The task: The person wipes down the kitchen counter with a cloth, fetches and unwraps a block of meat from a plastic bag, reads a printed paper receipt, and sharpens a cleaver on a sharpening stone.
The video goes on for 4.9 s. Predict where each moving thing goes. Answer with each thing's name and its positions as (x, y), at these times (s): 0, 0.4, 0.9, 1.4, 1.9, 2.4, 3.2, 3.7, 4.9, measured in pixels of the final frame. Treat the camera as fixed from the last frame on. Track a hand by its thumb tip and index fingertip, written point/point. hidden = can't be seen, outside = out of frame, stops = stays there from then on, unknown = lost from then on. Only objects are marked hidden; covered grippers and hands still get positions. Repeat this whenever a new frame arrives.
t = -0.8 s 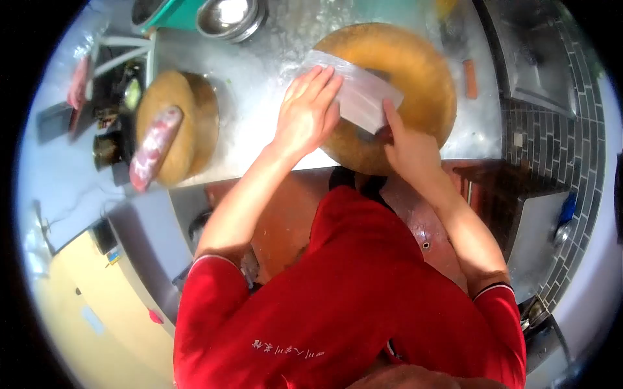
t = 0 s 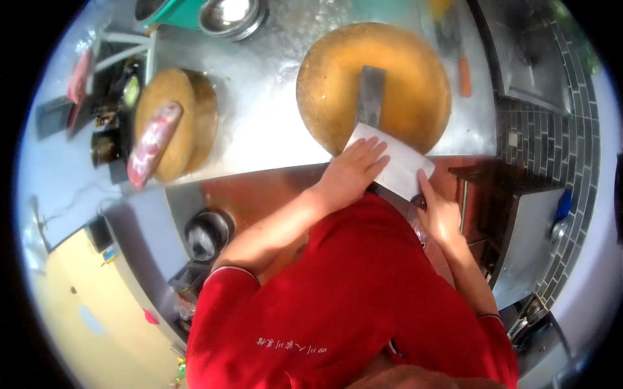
broad steel cleaver: (393, 163) (393, 160) (380, 138) (385, 151) (391, 141) (391, 131) (357, 54) (372, 127) (431, 102)
gray sharpening stone: (370, 99) (370, 99) (370, 99) (370, 99) (370, 99) (370, 99) (370, 99) (370, 99) (261, 187)
left hand: (366, 175)/(389, 157) (380, 178)/(389, 161) (368, 152)/(373, 140) (402, 197)/(403, 184) (426, 189)/(412, 183) (423, 178)/(416, 176) (402, 87)/(390, 85) (380, 154)/(385, 139) (260, 199)/(268, 200)
right hand: (421, 207)/(423, 168) (410, 211)/(421, 174) (404, 190)/(411, 150) (405, 220)/(413, 186) (397, 200)/(397, 201) (400, 184)/(407, 167) (402, 130)/(403, 94) (409, 179)/(410, 141) (442, 137)/(445, 141)

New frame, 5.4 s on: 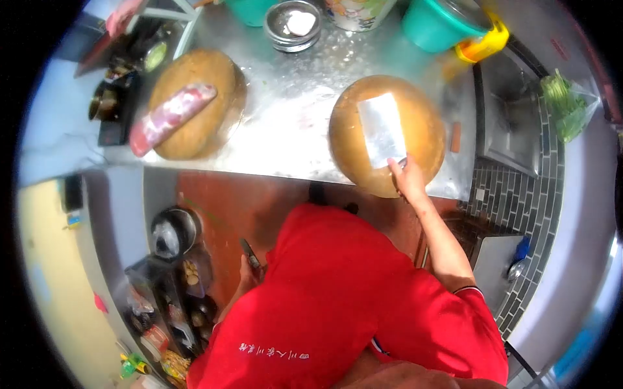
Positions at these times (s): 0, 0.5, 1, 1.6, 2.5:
broad steel cleaver: (383, 131) (285, 190) (264, 213) (208, 230) (228, 211)
gray sharpening stone: (251, 257) (240, 259) (212, 279) (169, 289) hidden
left hand: (243, 251)/(255, 254) (238, 264)/(249, 266) (214, 282)/(223, 279) (172, 288)/(181, 289) (224, 261)/(226, 260)
right hand: (390, 160)/(400, 165) (304, 205)/(313, 196) (287, 227)/(294, 221) (215, 241)/(221, 238) (237, 232)/(244, 230)

